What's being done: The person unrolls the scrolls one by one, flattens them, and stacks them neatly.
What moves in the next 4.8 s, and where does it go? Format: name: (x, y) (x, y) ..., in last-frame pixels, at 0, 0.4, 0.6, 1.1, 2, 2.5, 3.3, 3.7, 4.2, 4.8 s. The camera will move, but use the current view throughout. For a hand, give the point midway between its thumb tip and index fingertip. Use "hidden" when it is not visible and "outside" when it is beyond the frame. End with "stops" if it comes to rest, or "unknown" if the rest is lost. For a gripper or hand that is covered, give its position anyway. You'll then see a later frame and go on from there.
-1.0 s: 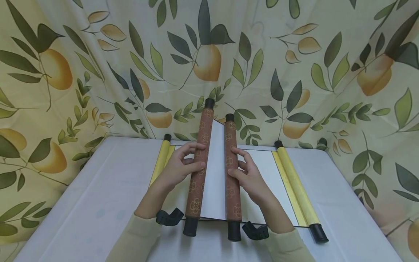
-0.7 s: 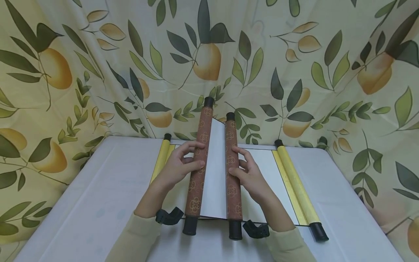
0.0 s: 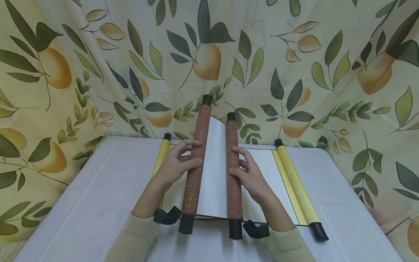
left hand: (209, 152) (207, 152) (207, 152) (206, 150) (203, 149) (202, 148) (200, 146) (199, 146) (197, 145) (196, 144)

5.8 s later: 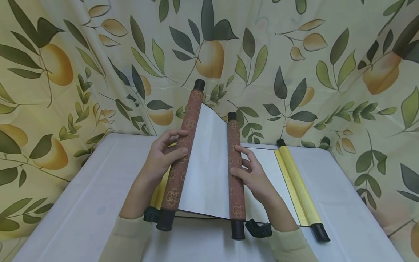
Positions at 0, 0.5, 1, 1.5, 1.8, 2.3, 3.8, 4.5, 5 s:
reddish-brown patterned scroll: (208, 163) (208, 162) (207, 162) (207, 162) (206, 162) (205, 161) (197, 158) (196, 159) (215, 171)
left hand: (195, 141) (194, 141) (192, 139) (190, 139) (189, 139) (186, 138) (169, 131) (169, 131) (187, 148)
right hand: (241, 157) (240, 158) (240, 159) (240, 159) (241, 158) (241, 158) (244, 158) (246, 157) (266, 166)

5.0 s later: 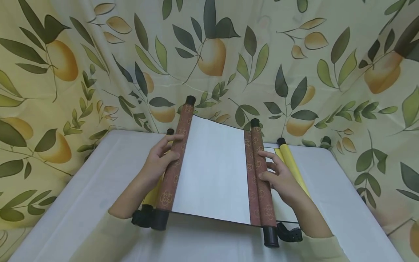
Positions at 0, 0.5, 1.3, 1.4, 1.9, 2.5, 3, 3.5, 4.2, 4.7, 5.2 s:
reddish-brown patterned scroll: (215, 167) (214, 171) (215, 177) (215, 177) (212, 178) stops
left hand: (188, 144) (189, 153) (190, 164) (189, 163) (185, 161) (183, 165) (180, 163) (179, 163) (177, 163) (172, 162) (173, 161)

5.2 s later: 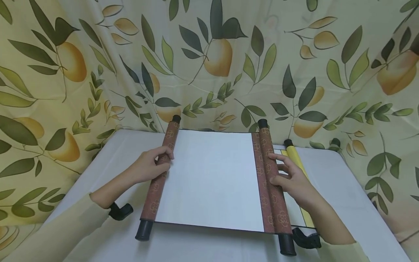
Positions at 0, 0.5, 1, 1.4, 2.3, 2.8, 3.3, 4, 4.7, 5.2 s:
reddish-brown patterned scroll: (215, 177) (212, 176) (209, 175) (210, 176) (209, 176) (210, 177) (209, 176) (208, 175) stops
left hand: (178, 162) (172, 162) (170, 162) (170, 161) (166, 161) (168, 161) (164, 159) (163, 159) (160, 159) (157, 158)

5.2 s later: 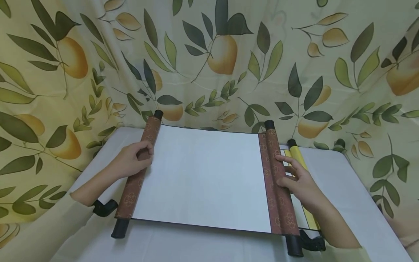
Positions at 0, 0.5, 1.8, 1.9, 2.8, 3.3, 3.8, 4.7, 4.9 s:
reddish-brown patterned scroll: (208, 175) (208, 175) (207, 176) (207, 176) (205, 177) (205, 183) (204, 191) (205, 184) (207, 178)
left hand: (159, 157) (161, 161) (151, 156) (151, 155) (149, 156) (145, 156) (146, 165) (148, 155) (150, 152)

